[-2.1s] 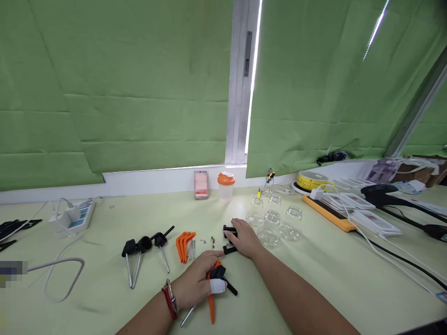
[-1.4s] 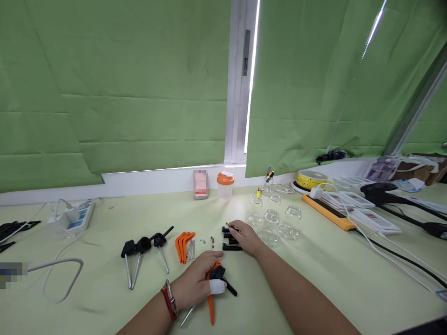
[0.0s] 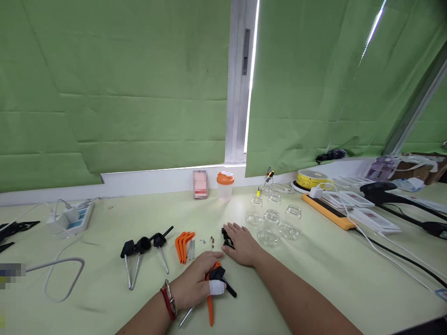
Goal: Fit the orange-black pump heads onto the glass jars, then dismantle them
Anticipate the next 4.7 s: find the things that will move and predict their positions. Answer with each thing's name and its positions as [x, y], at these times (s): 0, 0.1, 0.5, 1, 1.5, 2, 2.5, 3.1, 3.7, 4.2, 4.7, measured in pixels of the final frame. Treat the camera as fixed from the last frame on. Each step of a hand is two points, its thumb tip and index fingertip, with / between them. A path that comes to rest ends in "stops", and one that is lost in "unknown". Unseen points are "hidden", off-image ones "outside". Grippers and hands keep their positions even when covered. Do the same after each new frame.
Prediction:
black plastic nozzle: [228, 238] [228, 238] [227, 238] [237, 241] [237, 240] [233, 238] [234, 237] [234, 236] [228, 236] hidden hidden
right hand: [223, 247]/[223, 225] [225, 248]/[223, 226] [224, 247]/[221, 227] [240, 229]/[235, 228] [247, 242]/[244, 246] [237, 240]/[236, 246] [232, 251]/[230, 229] [239, 247]/[238, 243] [221, 244]/[222, 222] [222, 241]/[222, 225] [221, 242]/[220, 227]

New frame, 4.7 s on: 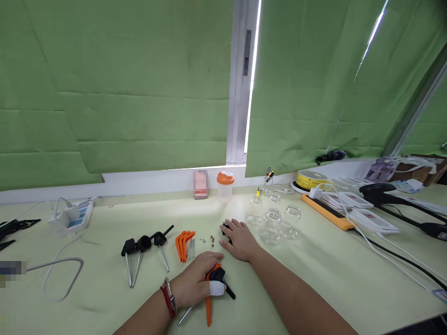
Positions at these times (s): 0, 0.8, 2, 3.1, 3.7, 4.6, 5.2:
black pump head with metal tube: [217, 276] [207, 251] [209, 256] [214, 320] [213, 319] [222, 239] [226, 235]
orange pump lever: [208, 301] [207, 269] [200, 266] [207, 311] [202, 310] [192, 261] [175, 247]
small metal rod: hidden hidden hidden [215, 252] [197, 251] stops
black plastic nozzle: [230, 241] [239, 242] stops
left hand: [226, 291]/[223, 280] [215, 256]/[211, 253] [214, 269]/[210, 262] outside/[224, 332] outside/[222, 330] [202, 246]/[202, 252] [174, 243]/[173, 239]
right hand: [221, 242]/[220, 227] [218, 253]/[222, 261] [218, 260]/[222, 264] [216, 245]/[221, 249] [195, 263]/[198, 261] [221, 232]/[223, 235] [226, 227]/[227, 232]

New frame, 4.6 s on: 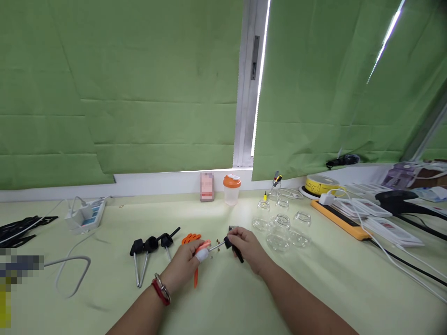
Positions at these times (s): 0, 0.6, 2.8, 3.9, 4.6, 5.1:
black pump head with metal tube: [228, 243] [232, 239] hidden [115, 259] stops
orange pump lever: [198, 263] [182, 249] stops
left hand: [208, 249]/[208, 255] [180, 244]/[179, 241] unknown
right hand: [227, 236]/[229, 239] [232, 231]/[233, 236] [213, 286]/[197, 263] [229, 324]/[212, 276] [225, 319]/[210, 273] [225, 314]/[209, 272]

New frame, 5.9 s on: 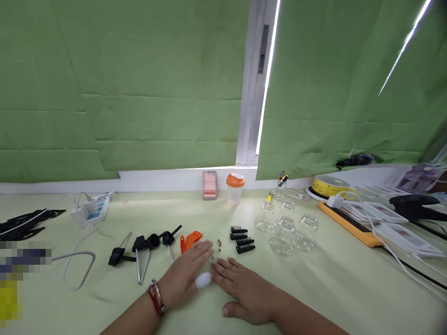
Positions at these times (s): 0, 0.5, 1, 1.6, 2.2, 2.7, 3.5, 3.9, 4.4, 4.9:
black pump head with metal tube: [168, 238] [169, 240] [170, 240] [174, 238] [177, 240] [186, 279] [194, 275] [198, 283] [200, 284] [197, 279]
black pump head with metal tube: [140, 244] [140, 244] [133, 249] stops
left hand: [206, 277]/[216, 251] [161, 245]/[176, 235] [164, 246]/[174, 241] [177, 242]/[178, 234] [180, 241]/[183, 231] [194, 277]/[202, 275] [201, 257]/[192, 278] [209, 289]/[209, 264] [206, 297]/[206, 287] [205, 289]/[205, 282]

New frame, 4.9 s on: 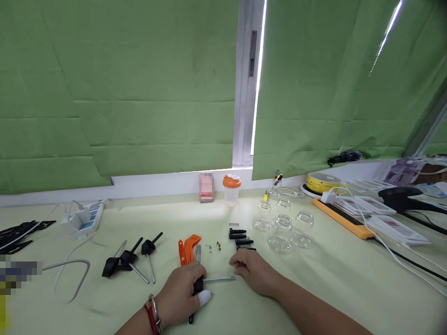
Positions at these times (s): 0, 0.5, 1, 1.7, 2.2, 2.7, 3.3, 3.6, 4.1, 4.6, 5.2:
black pump head with metal tube: [198, 283] [191, 273] stops
left hand: [206, 293]/[205, 285] [201, 280]/[201, 274] [203, 282]/[202, 276] [203, 282]/[203, 276] [203, 282]/[203, 276] [202, 281]/[202, 276] [203, 281]/[202, 275] [203, 281]/[202, 276] [204, 280]/[203, 274] [204, 276]/[201, 272] [204, 276]/[202, 272]
right hand: [238, 268]/[231, 268] [236, 265]/[234, 257] [233, 267]/[233, 264] [232, 269]/[234, 264] [232, 268]/[233, 265] [231, 265]/[232, 267] [230, 261]/[234, 271] [229, 262]/[232, 268] [229, 259]/[233, 271] [230, 262]/[232, 265] [230, 257]/[232, 266]

